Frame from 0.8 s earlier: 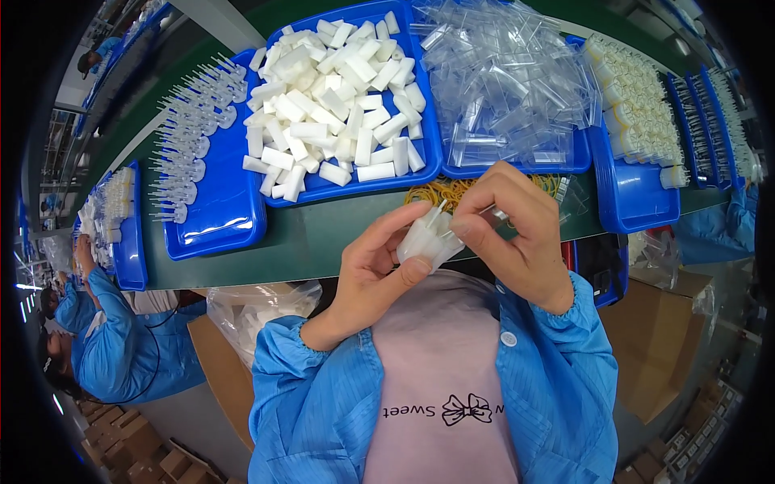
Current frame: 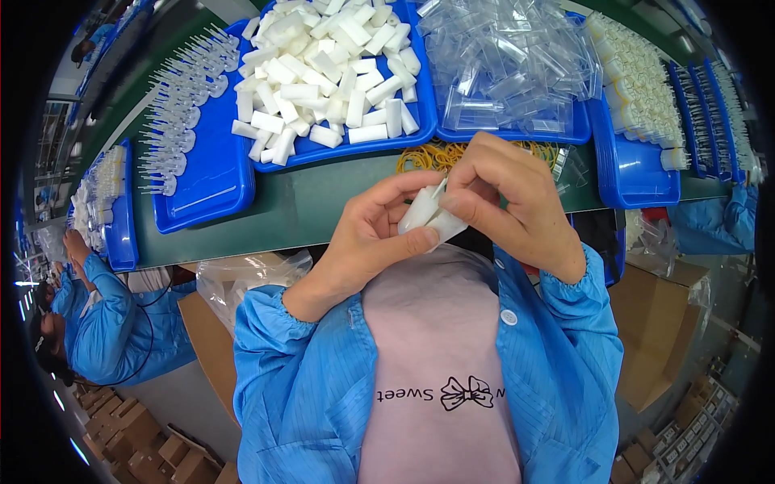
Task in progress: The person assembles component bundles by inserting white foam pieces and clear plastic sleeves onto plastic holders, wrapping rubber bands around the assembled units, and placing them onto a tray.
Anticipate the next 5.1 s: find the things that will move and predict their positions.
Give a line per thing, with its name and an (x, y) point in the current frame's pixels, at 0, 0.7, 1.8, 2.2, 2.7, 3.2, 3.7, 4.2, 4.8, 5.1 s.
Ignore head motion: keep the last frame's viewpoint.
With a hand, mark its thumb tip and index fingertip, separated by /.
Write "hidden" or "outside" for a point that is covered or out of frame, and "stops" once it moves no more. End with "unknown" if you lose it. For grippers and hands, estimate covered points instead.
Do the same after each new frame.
plastic pronged holder with white foam pieces: (430, 215) (442, 210) (432, 196) (434, 196) (438, 200) (447, 195) (423, 166) (457, 195) (466, 231) (460, 247)
clear plastic sleeve: hidden hidden (555, 200) (555, 200) (555, 200) (555, 200) (556, 197) (583, 206) (544, 234) (510, 239)
left hand: (436, 237)/(437, 176) (441, 225)/(437, 171) (433, 201)/(431, 157) (412, 179)/(433, 156) (418, 173)/(438, 156) (423, 177)/(432, 146) (398, 152)/(423, 143) (425, 189)/(442, 168) (449, 241)/(453, 202) (447, 248)/(460, 210)
right hand: (445, 199)/(461, 194) (457, 178)/(466, 181) (432, 236)/(423, 125) (436, 223)/(428, 131) (439, 228)/(410, 163) (450, 223)/(430, 174) (551, 217)/(550, 195) (608, 221)/(612, 174) (582, 257)/(574, 211) (544, 251)/(529, 228)

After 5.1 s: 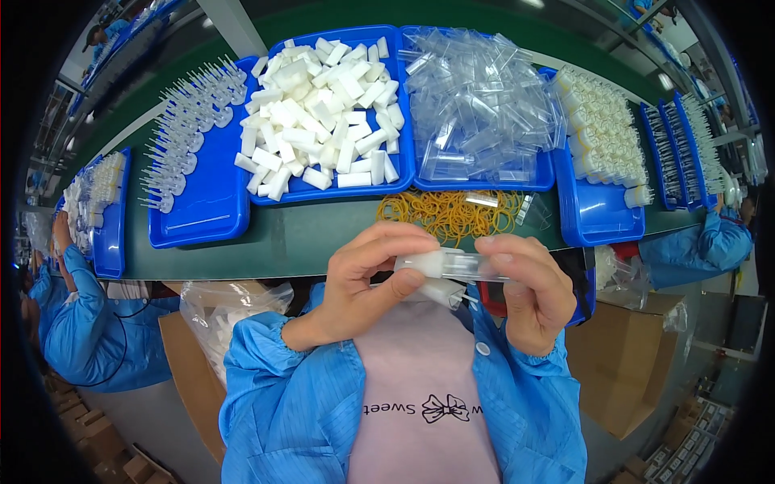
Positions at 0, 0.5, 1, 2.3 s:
clear plastic sleeve: (470, 265) (476, 267) (459, 273) (451, 271)
right hand: (501, 277)/(488, 258) (480, 280)/(487, 263) (479, 294)/(477, 285) (480, 282)/(483, 270)

